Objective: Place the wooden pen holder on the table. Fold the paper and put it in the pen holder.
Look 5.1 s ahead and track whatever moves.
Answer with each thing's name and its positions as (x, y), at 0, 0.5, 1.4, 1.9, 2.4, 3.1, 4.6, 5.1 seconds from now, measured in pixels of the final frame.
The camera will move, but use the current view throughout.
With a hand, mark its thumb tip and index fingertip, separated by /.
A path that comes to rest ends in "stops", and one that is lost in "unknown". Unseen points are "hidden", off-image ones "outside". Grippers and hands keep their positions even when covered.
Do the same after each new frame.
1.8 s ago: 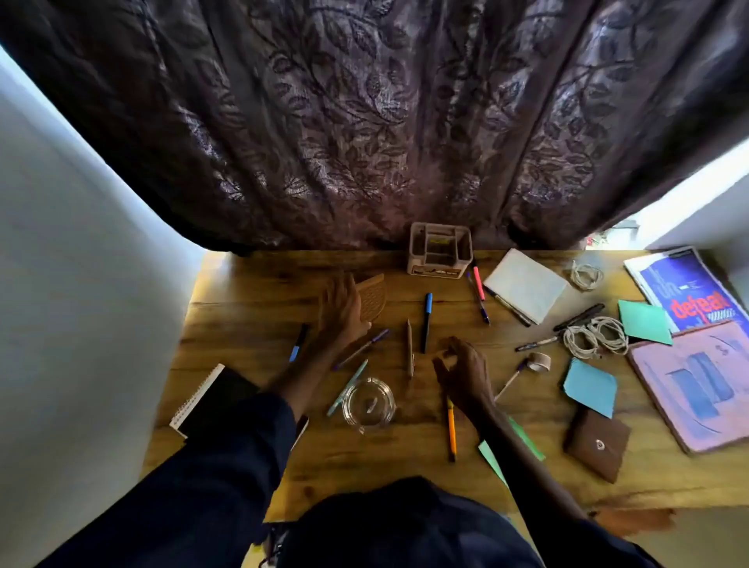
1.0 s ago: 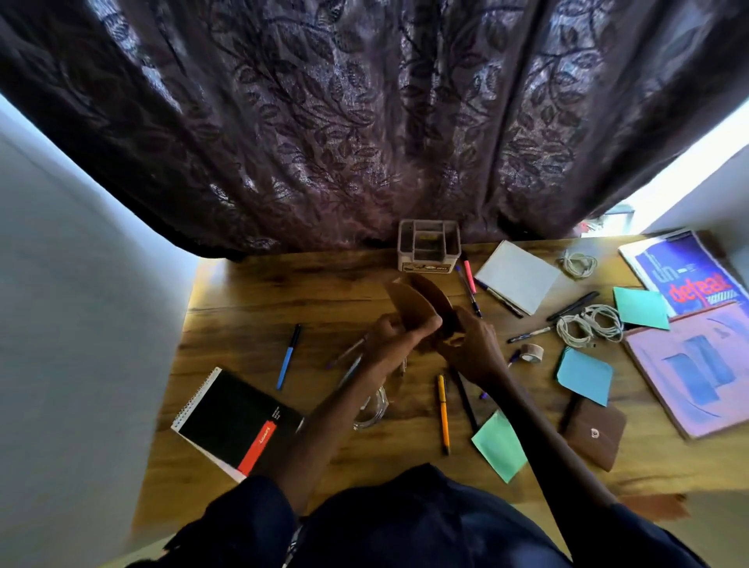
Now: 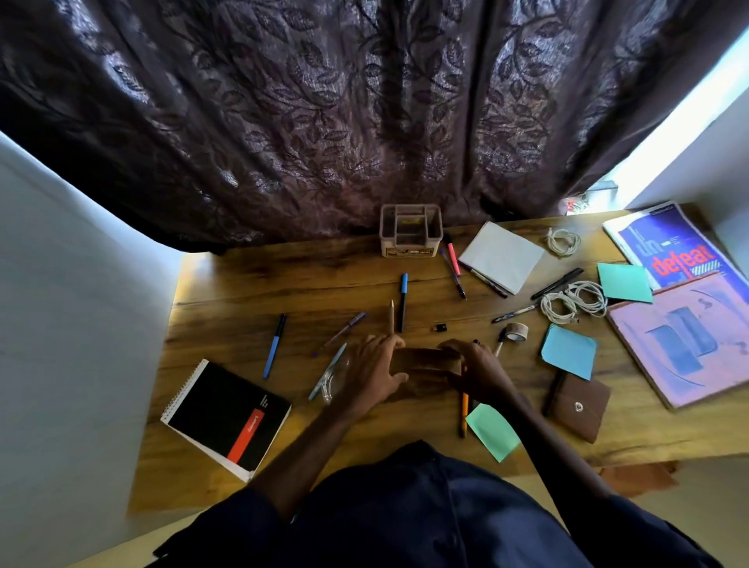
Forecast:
white paper napkin: (501, 258) (501, 258) (501, 258) (496, 257) (494, 253) (459, 254) (434, 322) (430, 328)
left hand: (408, 373)/(404, 340) (406, 379)/(400, 350) (443, 307)/(447, 294) (462, 311)/(467, 297) (450, 314)/(455, 296) (425, 248)/(428, 243) (388, 323)/(382, 320) (425, 320)/(416, 317)
right hand: (450, 376)/(441, 348) (448, 374)/(437, 345) (511, 260)/(524, 249) (506, 266)/(539, 238) (506, 259)/(528, 243) (485, 264)/(494, 254) (482, 320)/(485, 319) (436, 320)/(440, 313)

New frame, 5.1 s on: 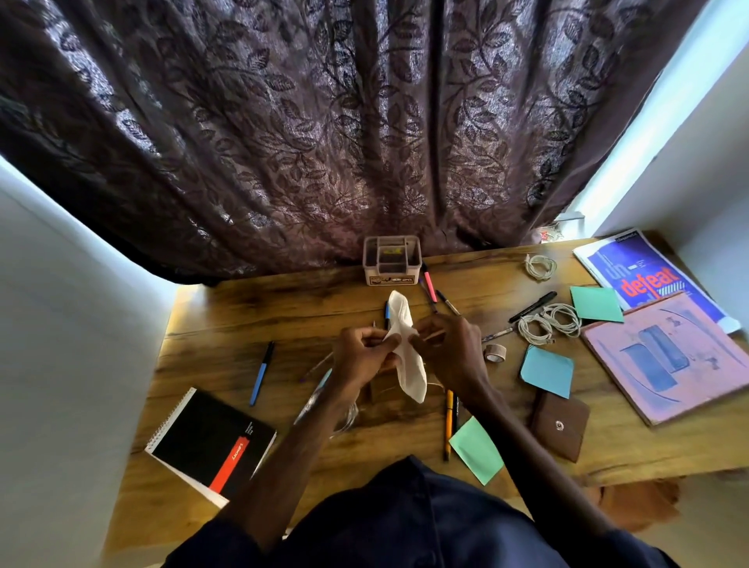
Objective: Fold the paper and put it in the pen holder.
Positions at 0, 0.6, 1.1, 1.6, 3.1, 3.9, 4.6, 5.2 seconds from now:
wooden holder: (387, 385) (387, 385) (387, 385) (387, 385) (387, 385) (402, 392) stops
white paper napkin: (406, 347) (412, 345) (409, 353) (412, 365) (401, 374) stops
left hand: (401, 338)/(392, 337) (400, 339)/(400, 338) (401, 340)/(400, 339) (383, 313)/(380, 311) (381, 393)/(377, 362) (382, 395)/(380, 362) (382, 393)/(382, 363) (391, 390)/(377, 361)
right hand: (410, 338)/(414, 331) (400, 343)/(405, 337) (401, 347)/(404, 337) (399, 354)/(403, 340) (415, 364)/(411, 355) (416, 376)/(412, 367) (421, 381)/(415, 374) (420, 390)/(412, 361)

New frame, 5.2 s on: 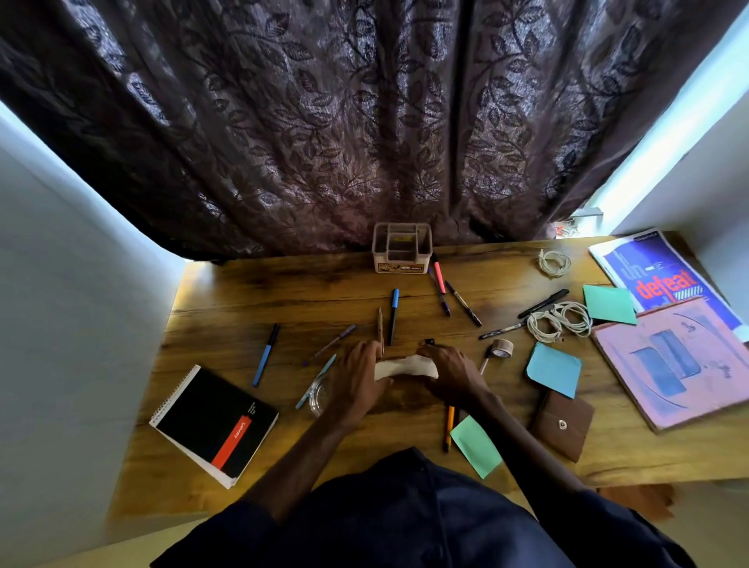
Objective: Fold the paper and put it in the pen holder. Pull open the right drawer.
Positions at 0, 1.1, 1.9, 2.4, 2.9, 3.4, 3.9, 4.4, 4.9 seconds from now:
wooden holder: (405, 384) (341, 339) (227, 307) (190, 299) (190, 295) (193, 304) stops
white paper napkin: (406, 368) (328, 335) (218, 305) (176, 297) (173, 293) (171, 311) stops
left hand: (395, 380)/(383, 350) (348, 361)/(330, 348) (227, 323)/(214, 322) (188, 312)/(166, 309) (193, 312)/(152, 309) (299, 352)/(268, 322) (468, 410)/(465, 369) (623, 521)/(618, 479) (621, 494)/(636, 511)
right hand: (424, 381)/(418, 352) (338, 340)/(341, 346) (281, 333)/(288, 348) (277, 338)/(285, 346) (289, 346)/(290, 348) (345, 370)/(344, 374) (505, 446)/(498, 445) outside (748, 548)/(707, 539)

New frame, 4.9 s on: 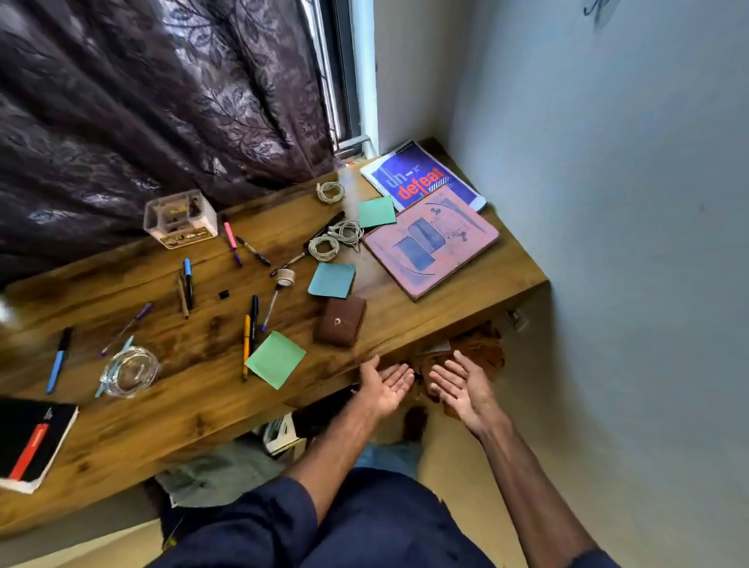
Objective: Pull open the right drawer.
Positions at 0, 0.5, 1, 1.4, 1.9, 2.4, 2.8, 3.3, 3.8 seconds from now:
wooden drawer: hidden hidden (431, 366) (421, 382) (430, 377) (439, 395) (458, 428) (468, 439) (480, 434)
left hand: (382, 357)/(402, 366) (377, 365)/(391, 357) (367, 374)/(382, 361) (373, 398)/(392, 386) (440, 407)/(437, 398) (444, 511)/(451, 496) outside outside outside
right hand: (453, 356)/(443, 364) (452, 326)/(431, 329) (455, 327)/(433, 325) (470, 344)/(448, 349) (446, 393)/(440, 383) (477, 484)/(476, 483) (514, 559)/(516, 552) outside outside

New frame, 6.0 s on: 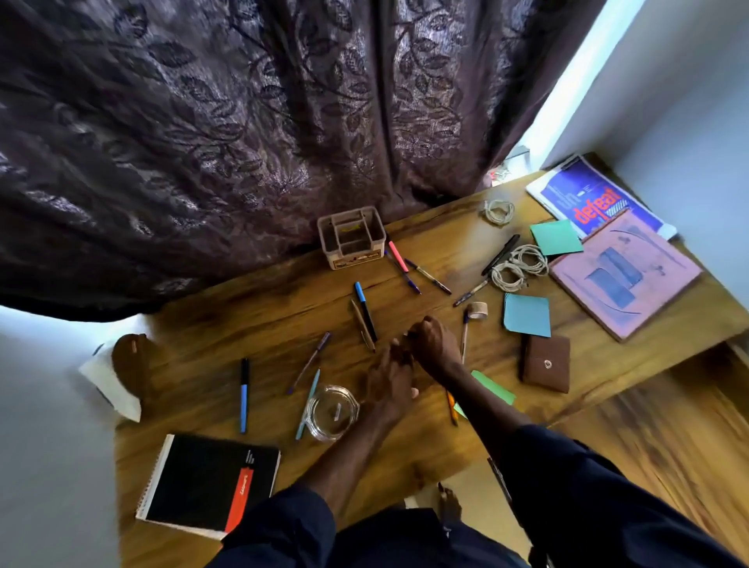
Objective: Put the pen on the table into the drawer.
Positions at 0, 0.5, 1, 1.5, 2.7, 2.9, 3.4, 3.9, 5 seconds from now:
small black pen drive: (408, 335) (474, 374) (596, 475) (583, 533) (532, 455) (530, 455) (532, 456) (536, 458) (533, 462)
left hand: (417, 388)/(407, 350) (435, 386)/(426, 355) (550, 459)/(553, 460) (566, 487)/(567, 486) (534, 482)/(538, 475) (533, 481)/(537, 475) (534, 480)/(540, 475) (534, 481)/(540, 475) (346, 456)/(344, 466)
right hand: (410, 338)/(414, 339) (474, 383)/(472, 377) (594, 480)/(596, 483) (589, 546)/(585, 538) (532, 460)/(534, 460) (532, 461)/(535, 457) (535, 462)/(537, 460) (538, 468)/(543, 462) (396, 455)/(399, 448)

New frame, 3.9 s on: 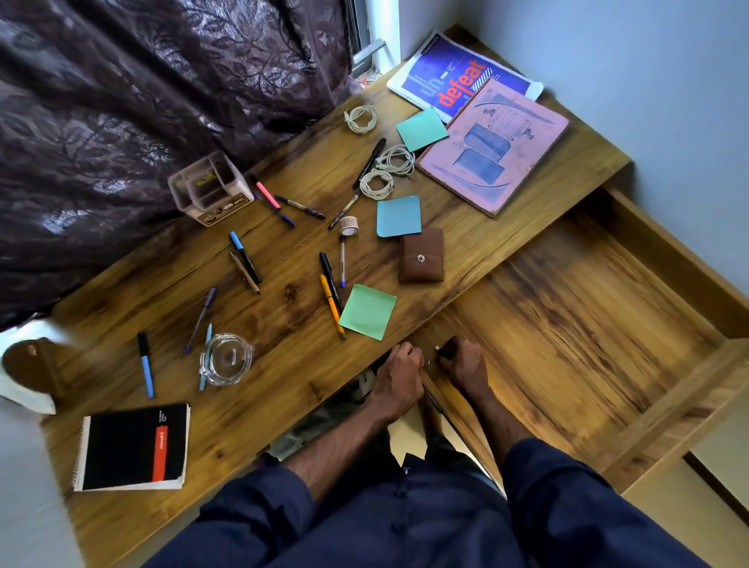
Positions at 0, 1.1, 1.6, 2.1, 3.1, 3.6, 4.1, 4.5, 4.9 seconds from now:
clear glass cup: (226, 358) (226, 358) (241, 351) (119, 414) (46, 442) (59, 435) stops
black spiral notebook with red stripe: (132, 447) (132, 447) (132, 447) (132, 447) (142, 431) stops
left hand: (417, 367)/(424, 361) (232, 390)/(234, 400) (228, 372)/(234, 380) (110, 424)/(121, 456) (49, 465)/(67, 470) (75, 447)/(69, 467) (63, 443)/(76, 449) (111, 403)/(134, 426) (188, 370)/(196, 393)
right hand: (439, 357)/(443, 351) (274, 377)/(277, 371) (256, 374)/(259, 371) (145, 402)/(145, 401) (107, 421)/(118, 426) (99, 420)/(102, 417) (113, 403)/(113, 409) (148, 374)/(151, 379) (219, 356)/(228, 358)

